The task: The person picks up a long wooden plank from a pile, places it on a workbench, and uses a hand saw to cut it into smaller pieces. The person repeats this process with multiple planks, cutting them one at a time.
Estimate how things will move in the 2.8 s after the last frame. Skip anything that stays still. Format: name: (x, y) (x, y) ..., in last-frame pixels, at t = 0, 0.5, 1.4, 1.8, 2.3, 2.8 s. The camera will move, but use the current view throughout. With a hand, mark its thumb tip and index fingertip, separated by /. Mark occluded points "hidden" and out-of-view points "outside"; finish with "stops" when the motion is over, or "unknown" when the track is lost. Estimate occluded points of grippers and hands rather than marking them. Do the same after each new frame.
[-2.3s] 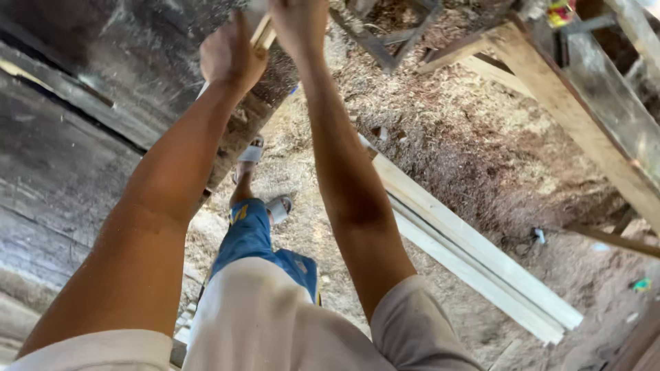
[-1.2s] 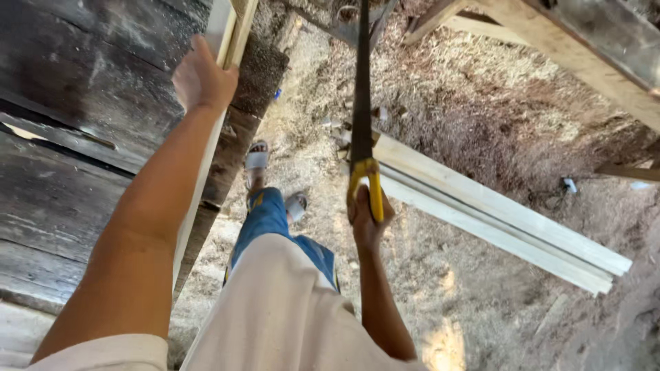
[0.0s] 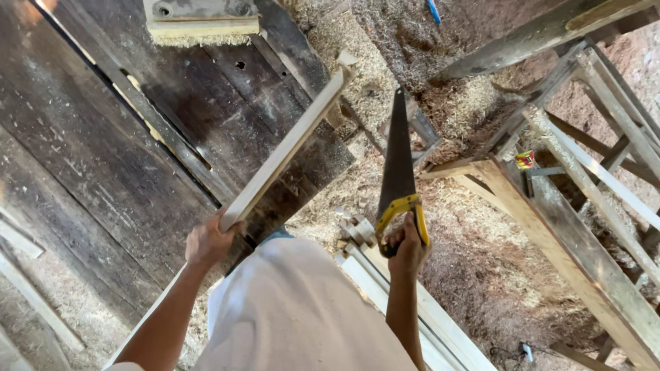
hand saw with yellow handle: (398, 180) (400, 222) (381, 344) (389, 337) (374, 294) (330, 301)
pair of long pale wooden planks: (245, 204) (248, 141) (268, 225) (291, 195) (296, 180) (306, 216)
left hand: (242, 225)/(225, 206) (256, 150)/(236, 154) (280, 242)/(263, 233) (302, 213)/(281, 187) (307, 179)/(283, 159) (318, 200)/(303, 163)
right hand: (409, 215)/(404, 223) (408, 250)/(402, 253) outside outside (376, 346)/(363, 348) (334, 355)/(326, 328)

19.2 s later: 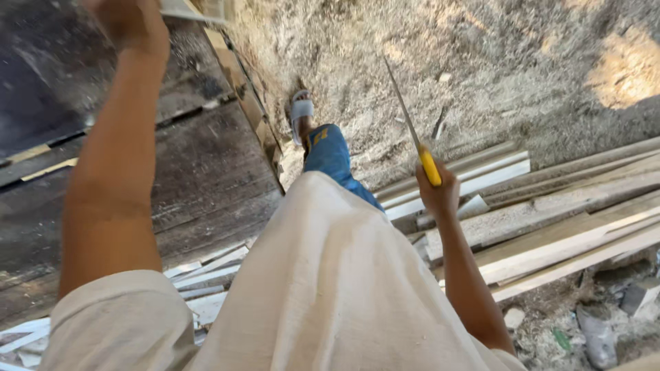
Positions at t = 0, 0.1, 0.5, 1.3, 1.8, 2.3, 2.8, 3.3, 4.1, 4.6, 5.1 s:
hand saw with yellow handle: (415, 136) (428, 162) (435, 171) outside outside outside outside outside outside outside outside
pair of long pale wooden planks: hidden outside outside (115, 96) (161, 156) (149, 150) (184, 126) (187, 140) (174, 177) (146, 152) (122, 159)
right hand: (419, 165)/(424, 163) (426, 177)/(435, 186) (437, 172)/(445, 184) outside outside outside outside outside outside outside outside

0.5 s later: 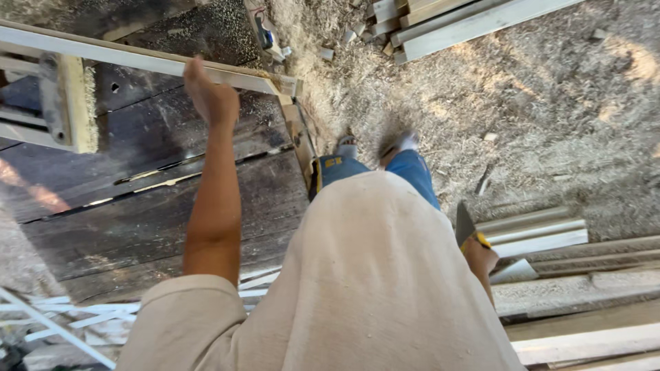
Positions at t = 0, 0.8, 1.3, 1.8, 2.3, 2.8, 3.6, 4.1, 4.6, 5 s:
hand saw with yellow handle: (467, 229) (501, 48) (442, 38) (402, 29) outside outside outside (298, 42) (294, 47) (305, 36)
pair of long pale wooden planks: (144, 60) (216, 146) (238, 191) (230, 185) (257, 170) (257, 180) (241, 206) (224, 183) (207, 186) (220, 199)
left hand: (221, 77)/(195, 57) (299, 208)/(280, 211) (252, 201)/(234, 230) (201, 148)/(211, 176) (216, 144)/(207, 159) (294, 196)/(304, 195) (214, 199)/(224, 214) (171, 201)/(175, 219) (156, 191)/(161, 216) (184, 197)/(185, 197)
right hand: (468, 230)/(477, 242) (499, 49)/(512, 57) (446, 33)/(454, 32) (398, 13)/(406, 18) outside outside outside (299, 38)/(306, 51) (290, 37)/(298, 52) (330, 50)/(333, 52)

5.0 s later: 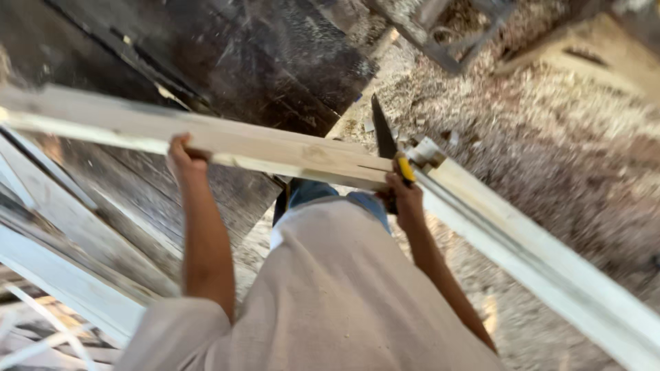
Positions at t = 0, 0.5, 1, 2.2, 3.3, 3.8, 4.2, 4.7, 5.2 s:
hand saw with yellow handle: (390, 146) (429, 222) (429, 236) (418, 203) (365, 74) (357, 86) (364, 100) (366, 110) (363, 104)
pair of long pale wooden planks: (201, 139) (283, 103) (328, 79) (248, 136) (285, 116) (273, 132) (247, 179) (243, 191) (251, 169)
left hand: (181, 126)/(181, 125) (298, 108)/(283, 101) (334, 46)/(289, 36) (263, 156)/(232, 121) (305, 87)/(282, 68) outside/(325, 24) outside/(326, 23) outside/(322, 23) outside/(323, 23)
right hand: (391, 175)/(391, 173) (429, 238)/(425, 235) (428, 234)/(419, 233) (425, 209)/(416, 212) (389, 132)/(377, 132) (369, 145)/(376, 121) (376, 146)/(379, 123) (384, 165)/(386, 141) (374, 159)/(377, 135)

